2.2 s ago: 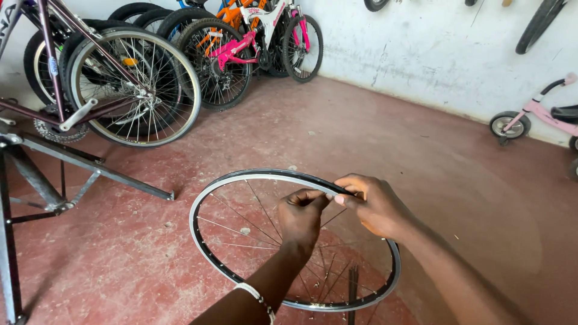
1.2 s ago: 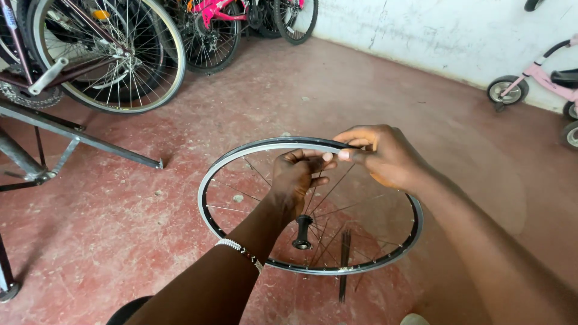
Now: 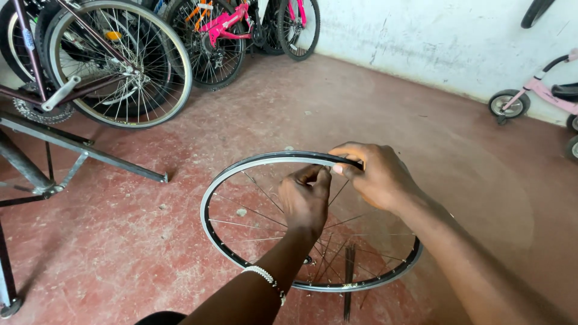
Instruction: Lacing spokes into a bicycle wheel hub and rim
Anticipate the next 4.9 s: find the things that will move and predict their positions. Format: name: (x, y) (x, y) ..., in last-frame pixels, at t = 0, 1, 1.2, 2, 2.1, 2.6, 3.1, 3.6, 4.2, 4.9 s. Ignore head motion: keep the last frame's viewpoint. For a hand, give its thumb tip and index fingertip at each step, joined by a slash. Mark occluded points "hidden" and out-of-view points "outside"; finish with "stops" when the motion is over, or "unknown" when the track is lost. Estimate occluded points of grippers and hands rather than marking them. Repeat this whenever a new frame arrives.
partly laced bicycle wheel: (312, 221) (313, 223) (316, 226) (321, 228) (323, 230) (319, 227) (317, 225) (313, 224) (311, 226) (300, 225)
left hand: (324, 173)/(330, 172) (319, 169)/(324, 171) (317, 172)/(323, 172) (331, 172)/(329, 173) (331, 174)/(329, 174) (330, 171)/(325, 169) (321, 172)/(314, 147) (322, 175)/(308, 169) (328, 182)/(311, 161) (315, 182)/(299, 151)
right hand: (343, 169)/(333, 156) (337, 169)/(327, 156) (337, 170)/(328, 158) (345, 172)/(336, 161) (346, 173)/(337, 161) (341, 170)/(332, 156) (348, 168)/(336, 153) (357, 176)/(353, 174) (359, 184)/(353, 185) (357, 163)/(348, 185)

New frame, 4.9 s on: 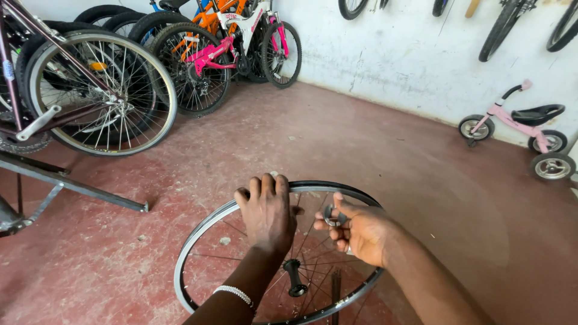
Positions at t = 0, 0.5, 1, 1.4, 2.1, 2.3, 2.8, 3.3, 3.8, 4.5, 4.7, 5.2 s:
partly laced bicycle wheel: (282, 255) (286, 255) (288, 255) (305, 257) (310, 266) (305, 262) (283, 258) stops
round metal spoke wrench: (334, 216) (332, 219) (336, 221) (328, 212) (315, 209) (315, 203) (310, 204) (312, 204) (323, 209) (318, 209) stops
left hand: (296, 211)/(280, 181) (300, 211)/(284, 180) (303, 215)/(288, 183) (303, 220)/(287, 183) (309, 221)/(293, 188) (303, 214)/(292, 183) (303, 206)/(290, 187) (305, 222)/(290, 187) (307, 219)/(298, 190) (307, 215)/(294, 186) stops
right hand: (334, 192)/(328, 214) (336, 204)/(327, 216) (336, 219)/(334, 210) (327, 211)/(329, 202) (315, 213)/(323, 206) (316, 210)/(319, 202) (312, 216)/(314, 204) (315, 217)/(311, 211) (330, 219)/(326, 213) (323, 221)/(324, 210) (320, 222)/(322, 211) (318, 221)/(319, 213)

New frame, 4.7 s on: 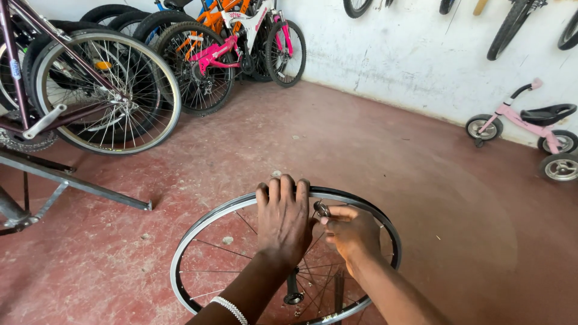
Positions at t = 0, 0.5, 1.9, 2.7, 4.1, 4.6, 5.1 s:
left hand: (309, 217)/(298, 190) (311, 216)/(300, 185) (305, 206)/(300, 192) stops
right hand: (324, 224)/(326, 213) (322, 223)/(323, 215) (314, 208)/(319, 207) (326, 208)/(325, 208) (317, 215)/(322, 199) (324, 208)/(328, 207) (316, 206)/(320, 204)

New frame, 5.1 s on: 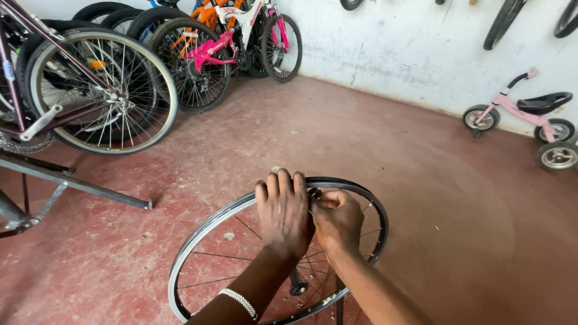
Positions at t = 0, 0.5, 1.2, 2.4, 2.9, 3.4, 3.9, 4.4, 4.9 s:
left hand: (303, 200)/(295, 180) (307, 203)/(296, 181) (301, 202)/(300, 182) (312, 200)/(294, 181) (303, 203)/(294, 182) (315, 206)/(295, 182) (306, 200)/(294, 181) (319, 200)/(299, 181) (310, 205)/(299, 182)
right hand: (311, 199)/(315, 197) (316, 198)/(322, 190) (312, 194)/(321, 198) (318, 198)/(315, 189) (316, 197)/(319, 198) (315, 205)/(310, 191) (316, 205)/(314, 196) (318, 205)/(314, 188) (323, 206)/(319, 193)

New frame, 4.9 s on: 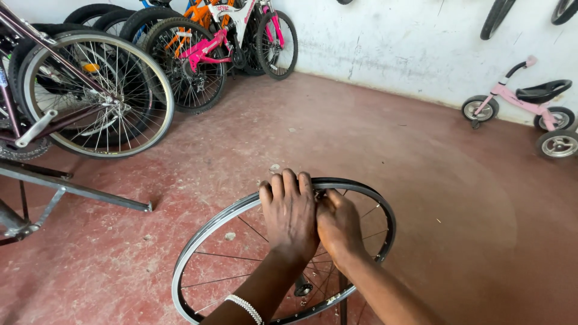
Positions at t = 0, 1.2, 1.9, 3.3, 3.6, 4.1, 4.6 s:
left hand: (310, 204)/(299, 180) (306, 208)/(303, 181) (306, 200)/(306, 183) (317, 191)/(311, 201) (313, 179)/(322, 196) (317, 194)/(317, 193) (337, 213)/(342, 209)
right hand: (324, 205)/(320, 191) (314, 198)/(318, 188) (319, 200)/(306, 194) (332, 178)/(324, 174) (331, 182)/(322, 177) (326, 183)/(319, 179) (331, 185)/(324, 179)

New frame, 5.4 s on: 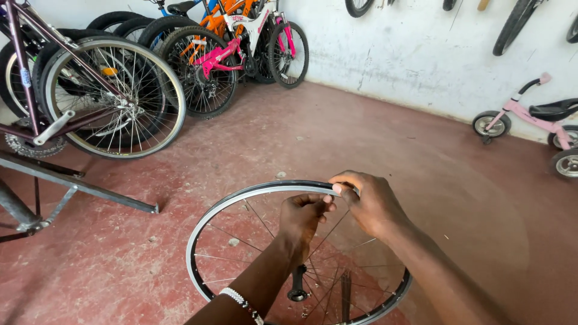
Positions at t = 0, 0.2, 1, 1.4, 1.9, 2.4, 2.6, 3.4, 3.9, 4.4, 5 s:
partly laced bicycle wheel: (300, 255) (301, 256) (296, 260) (306, 259) (318, 261) (316, 258) stops
left hand: (331, 200)/(331, 200) (329, 198)/(332, 197) (331, 185)/(340, 199) (339, 189)/(345, 205) (348, 192)/(349, 205) (345, 192)/(346, 204) (349, 191)/(351, 204) (345, 190)/(350, 203) (325, 210)/(326, 224) (337, 199)/(339, 201) (329, 200)/(330, 197)
right hand: (343, 191)/(331, 184) (344, 191)/(331, 185) (353, 190)/(356, 194) (349, 195)/(362, 195) (365, 199)/(369, 202) (363, 197)/(368, 198) (363, 201)/(368, 196) (345, 171)/(352, 182) (348, 175)/(355, 183) (346, 177)/(352, 181) (345, 176)/(349, 178)

